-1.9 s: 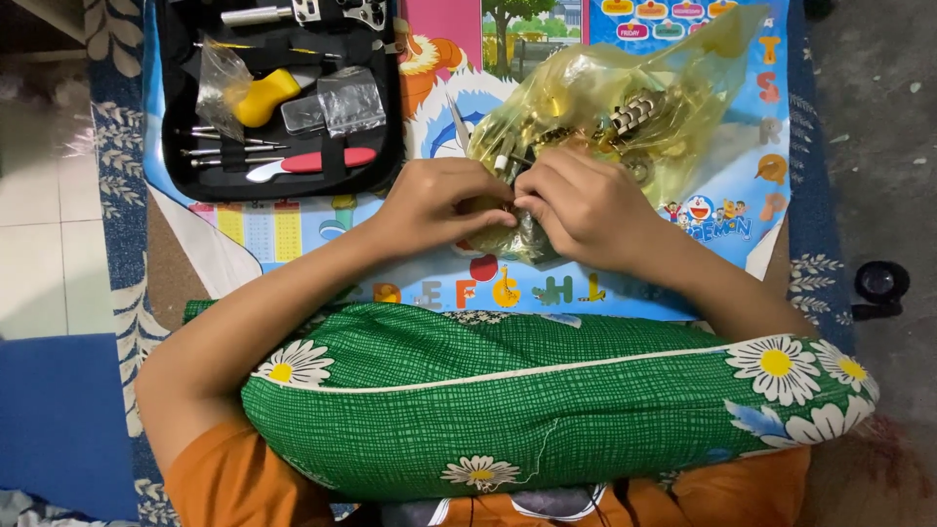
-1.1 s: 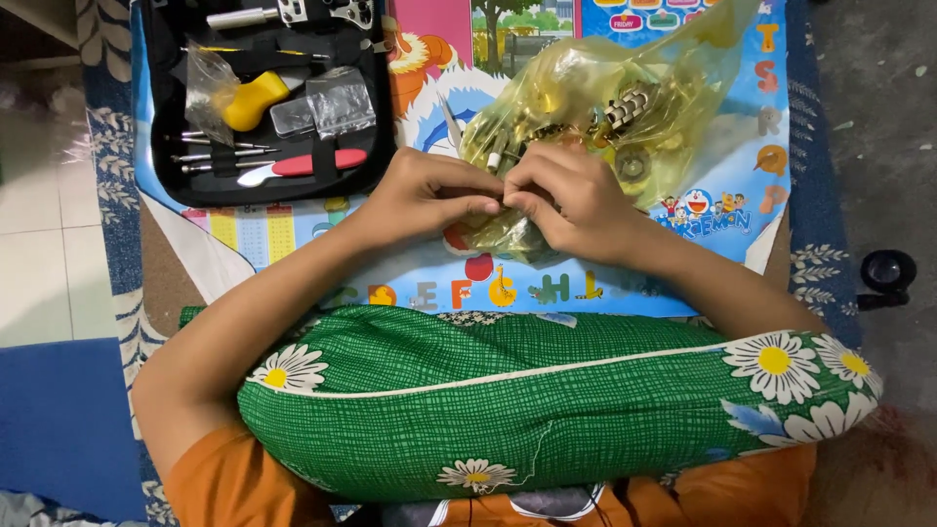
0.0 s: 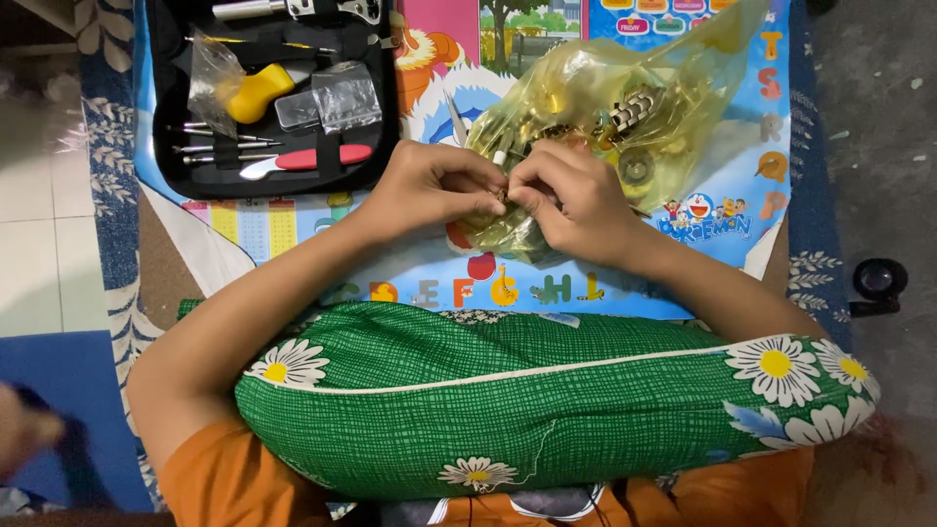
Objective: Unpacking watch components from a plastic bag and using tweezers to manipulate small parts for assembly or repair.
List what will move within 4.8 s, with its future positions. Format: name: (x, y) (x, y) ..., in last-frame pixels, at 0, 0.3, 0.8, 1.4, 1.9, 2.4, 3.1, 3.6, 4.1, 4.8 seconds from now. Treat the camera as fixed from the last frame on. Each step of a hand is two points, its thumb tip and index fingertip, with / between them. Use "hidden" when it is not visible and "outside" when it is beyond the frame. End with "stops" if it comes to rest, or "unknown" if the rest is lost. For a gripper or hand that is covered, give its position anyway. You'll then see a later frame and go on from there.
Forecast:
yellow plastic bag of watch parts: (605, 113) (605, 113) (605, 113) (605, 113) (605, 113) (605, 113) (605, 113) (605, 113) (633, 76) (658, 51)
small gold watch movement: (505, 198) (502, 191) (495, 173) (495, 177) (498, 161) (501, 177) (572, 167) hidden hidden (503, 193)
thin metal pin tool: hidden hidden hidden hidden (513, 158) (524, 159) (601, 138) (585, 204) (563, 191) (527, 171)
silver tweezers: (455, 120) (455, 120) (455, 120) (455, 120) (455, 120) (455, 120) (455, 120) (455, 120) (473, 78) (505, 8)
left hand: (499, 208)/(505, 182) (498, 205)/(502, 177) (489, 185)/(495, 156) (496, 190)/(498, 164) (492, 173)/(499, 149) (497, 187)/(502, 166) (572, 179)/(534, 174) (536, 241)/(549, 218) (476, 235)/(490, 226) (486, 208)/(497, 189)
right hand: (509, 179)/(515, 192) (508, 179)/(507, 185) (498, 200)/(495, 163) (497, 200)/(493, 174) (536, 176)/(526, 165) (538, 172)/(552, 159) (626, 155)/(643, 154) (591, 225)/(608, 219) (523, 180)/(550, 154) (537, 182)/(535, 176)

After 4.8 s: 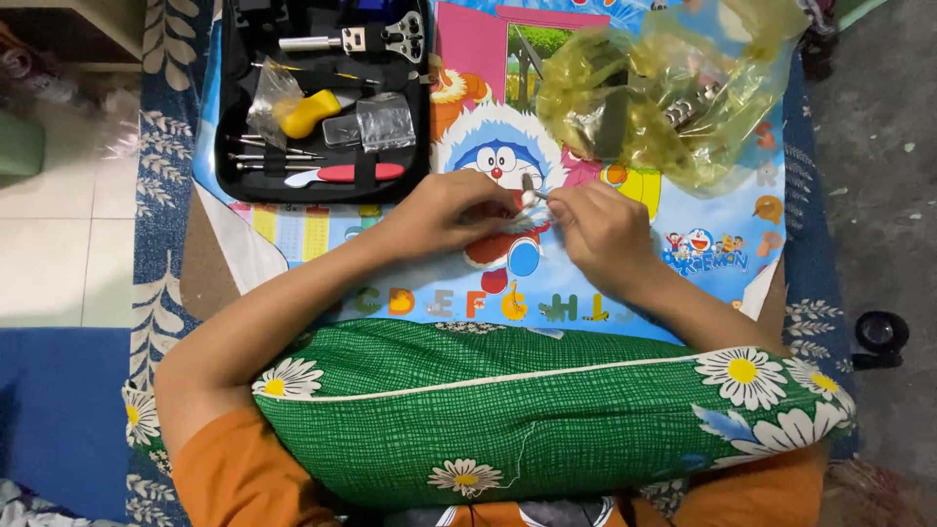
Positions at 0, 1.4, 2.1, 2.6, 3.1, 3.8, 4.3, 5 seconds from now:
small gold watch movement: (520, 214) (506, 219) (512, 224) (508, 226) stops
small white-tipped watch hammer: (529, 192) (520, 205) (533, 224) (535, 219) (535, 221) (531, 224) (527, 222) (525, 228)
thin metal pin tool: (543, 196) (539, 212) (553, 222) (551, 216) (554, 219) (535, 227) stops
right hand: (552, 206)/(550, 202) (546, 215)/(546, 213) (559, 223)/(553, 214) (565, 214)/(559, 210) (563, 216)/(558, 213) (551, 220)/(544, 221) (549, 220)/(545, 223) (546, 225)/(546, 230)

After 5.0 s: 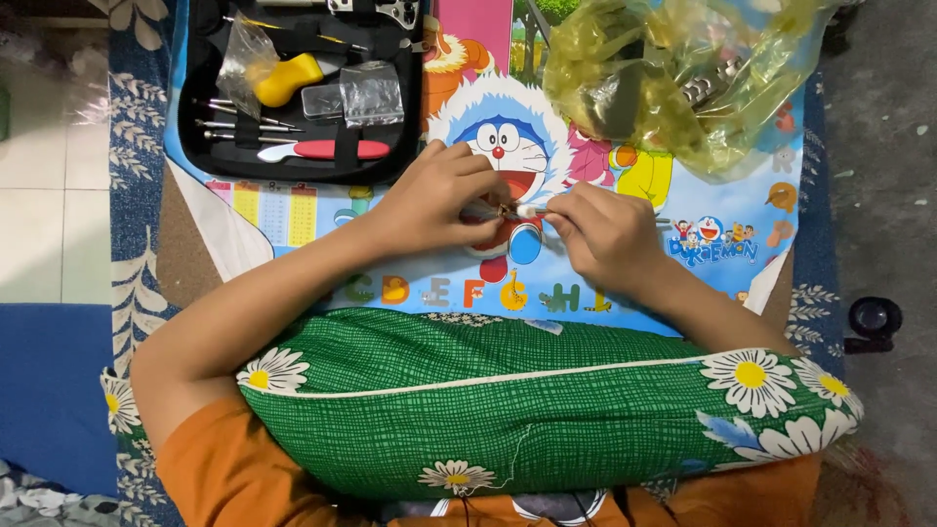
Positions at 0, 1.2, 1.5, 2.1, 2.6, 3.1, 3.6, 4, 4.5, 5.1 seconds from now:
right hand: (550, 210)/(550, 215) (552, 210)/(541, 206) (549, 219)/(532, 207) (557, 213)/(531, 196) (554, 207)/(536, 191) (549, 211)/(535, 196) (551, 210)/(532, 189) (557, 208)/(530, 190) (558, 212)/(530, 190) (545, 214)/(523, 195)

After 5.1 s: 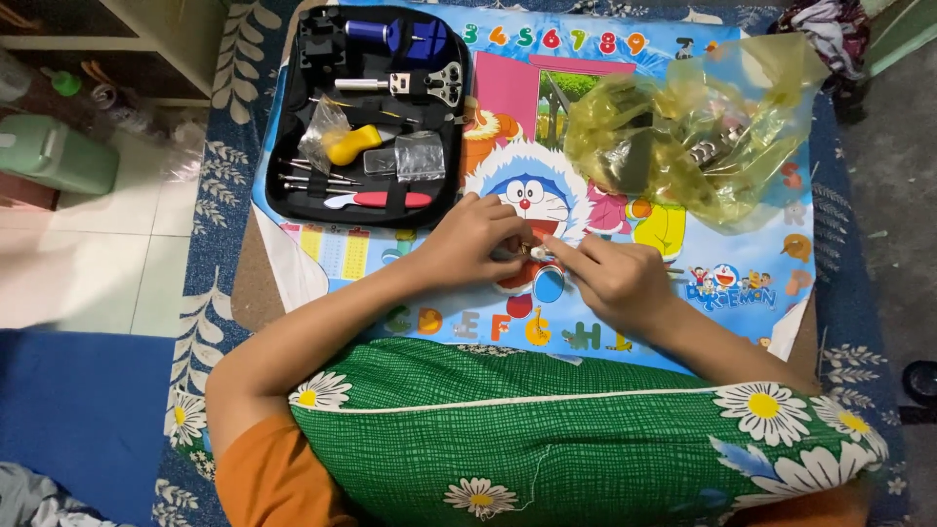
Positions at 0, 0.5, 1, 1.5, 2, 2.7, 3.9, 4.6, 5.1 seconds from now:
right hand: (567, 256)/(547, 239) (574, 252)/(551, 238) (575, 256)/(550, 239) (575, 250)/(554, 236) (567, 258)/(547, 243) (575, 248)/(566, 220) (572, 252)/(565, 240) (568, 254)/(554, 244) (570, 255)/(556, 240)

